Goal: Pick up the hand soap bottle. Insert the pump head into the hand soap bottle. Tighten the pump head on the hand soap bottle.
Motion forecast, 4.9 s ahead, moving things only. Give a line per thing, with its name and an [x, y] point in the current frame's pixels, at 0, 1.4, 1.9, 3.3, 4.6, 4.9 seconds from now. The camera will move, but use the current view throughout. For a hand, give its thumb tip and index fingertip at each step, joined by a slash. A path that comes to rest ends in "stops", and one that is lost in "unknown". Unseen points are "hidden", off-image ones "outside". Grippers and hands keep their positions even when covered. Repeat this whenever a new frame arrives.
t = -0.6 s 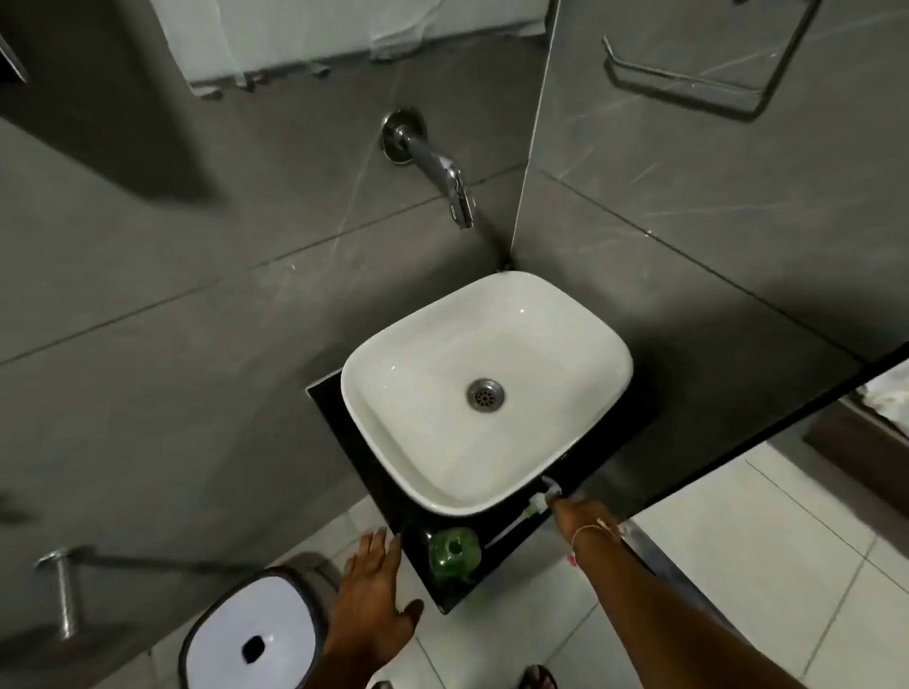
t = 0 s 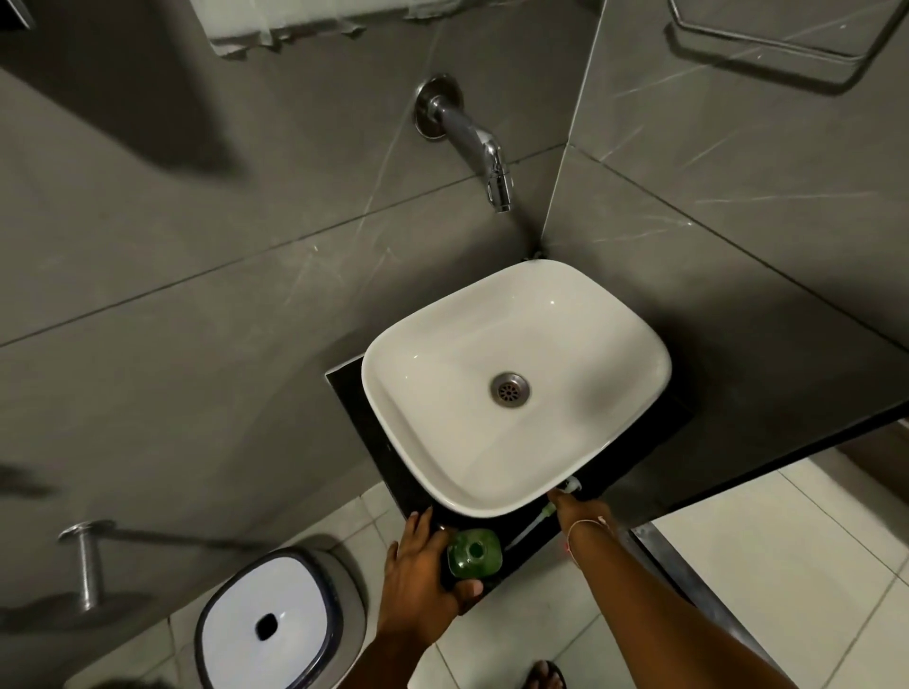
white pump head with tube: [562, 493] [474, 545] [479, 544] [480, 545] [474, 556] [472, 549]
left hand: [482, 587]/[462, 531] [467, 581]/[459, 524] stops
right hand: [552, 493]/[560, 514] [455, 570]/[484, 546] [443, 564]/[488, 563] [444, 565]/[488, 558] [444, 568]/[481, 547] [441, 566]/[473, 550]

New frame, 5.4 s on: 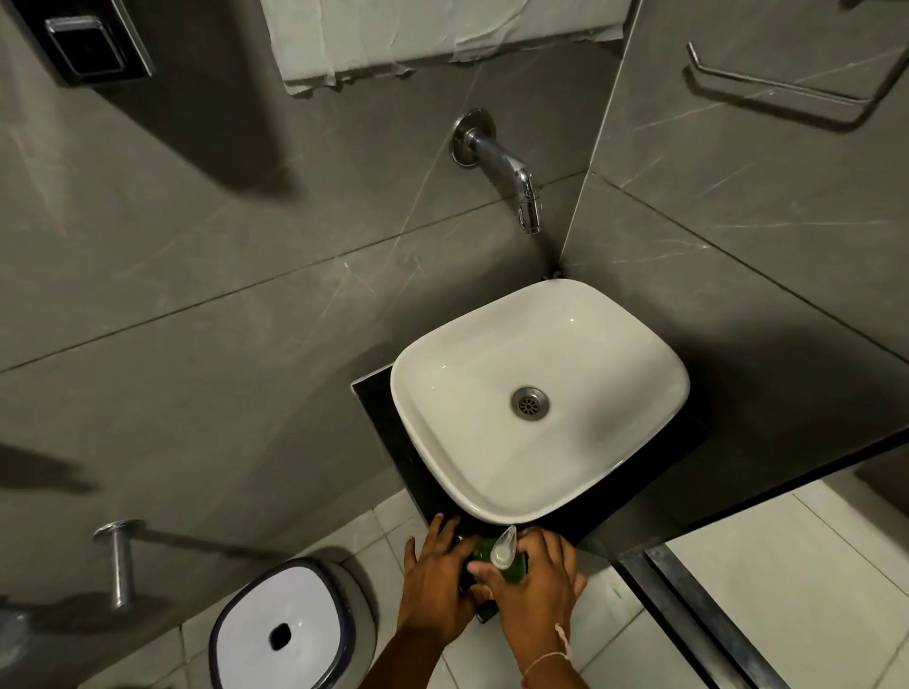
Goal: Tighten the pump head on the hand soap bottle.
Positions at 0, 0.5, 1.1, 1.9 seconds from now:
right hand: [468, 568]/[506, 557] [483, 578]/[515, 577] [487, 577]/[502, 550] [537, 546]/[517, 516]

